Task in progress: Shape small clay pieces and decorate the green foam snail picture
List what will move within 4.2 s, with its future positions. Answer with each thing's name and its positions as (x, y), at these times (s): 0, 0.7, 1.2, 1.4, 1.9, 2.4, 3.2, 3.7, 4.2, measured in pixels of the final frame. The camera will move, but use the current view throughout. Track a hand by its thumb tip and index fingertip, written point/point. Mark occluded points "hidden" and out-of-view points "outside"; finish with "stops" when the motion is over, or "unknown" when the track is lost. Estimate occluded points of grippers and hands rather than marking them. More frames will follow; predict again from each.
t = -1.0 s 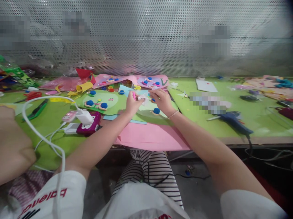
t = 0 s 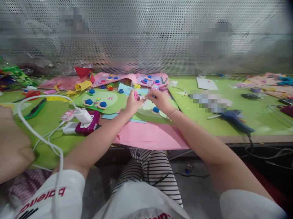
small clear plastic bag of white clay: (143, 99) (145, 101) (146, 103) (145, 103) (147, 105) (146, 103) (146, 104) (145, 103) hidden

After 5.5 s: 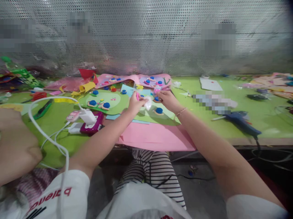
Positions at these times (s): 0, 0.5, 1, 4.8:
small clear plastic bag of white clay: (148, 104) (147, 103) (148, 104) (171, 96)
small pink clay lump: (138, 96) (137, 96) (138, 96) (133, 90)
left hand: (148, 100)/(139, 97) (147, 101)/(139, 97) (148, 101)/(140, 97) (131, 81)/(136, 90)
right hand: (154, 91)/(156, 97) (153, 98)/(153, 96) (150, 100)/(151, 99) (166, 89)/(167, 91)

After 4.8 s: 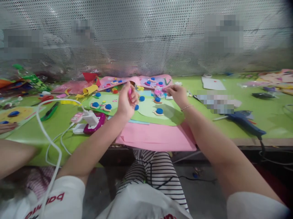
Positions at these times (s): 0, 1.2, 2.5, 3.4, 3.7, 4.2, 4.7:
small clear plastic bag of white clay: (169, 97) (169, 97) (169, 97) (169, 97) (169, 96) (157, 93) (144, 103)
small pink clay lump: (132, 92) (143, 107) (143, 108) (141, 107) (142, 102) (139, 99) hidden
left hand: (130, 83)/(135, 92) (145, 99)/(146, 101) (146, 99)/(145, 101) (143, 99)/(144, 101) (148, 101)/(145, 103) (144, 96)/(143, 101) (146, 98)/(146, 102)
right hand: (166, 90)/(167, 91) (146, 99)/(146, 100) (145, 101)/(145, 101) (174, 94)/(173, 94) (171, 97)/(173, 96) (161, 91)/(164, 92) (150, 99)/(150, 99)

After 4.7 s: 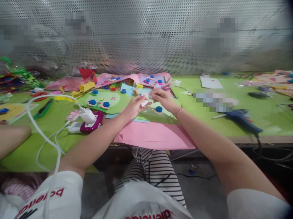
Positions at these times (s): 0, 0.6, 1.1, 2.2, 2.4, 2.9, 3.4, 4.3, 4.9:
small clear plastic bag of white clay: (146, 99) (145, 106) (145, 106) (143, 107) (143, 106) (146, 108) (145, 106) stops
right hand: (150, 96)/(150, 96) (152, 101)/(148, 100) (154, 103)/(152, 104) (153, 102)/(152, 104) (152, 99)/(154, 103) (149, 98)/(156, 104) (151, 100)/(153, 103) (152, 95)/(155, 94) (154, 92)/(155, 92)

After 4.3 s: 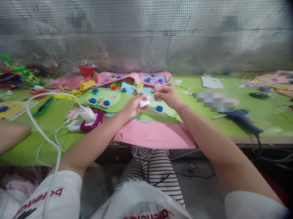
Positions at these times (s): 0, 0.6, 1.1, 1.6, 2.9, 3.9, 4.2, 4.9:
left hand: (144, 93)/(145, 99) (146, 95)/(146, 100) (144, 97)/(146, 100) (148, 98)/(149, 100) (145, 95)/(146, 99) (142, 94)/(144, 97) (143, 94)/(145, 98) (145, 95)/(146, 98)
right hand: (153, 94)/(155, 93) (154, 91)/(156, 91) (151, 94)/(151, 92) (149, 97)/(147, 95) (152, 93)/(151, 90) (153, 92)/(154, 90) (153, 91)/(153, 90) (151, 96)/(150, 92)

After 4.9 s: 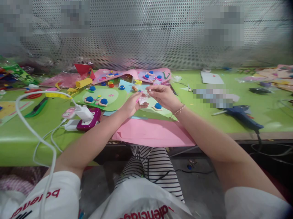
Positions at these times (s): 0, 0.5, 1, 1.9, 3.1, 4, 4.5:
right hand: (149, 93)/(148, 89) (149, 95)/(149, 92) (150, 92)/(149, 90) (153, 84)/(153, 88) (152, 86)/(152, 85) (146, 94)/(148, 93) (145, 95)/(147, 94)

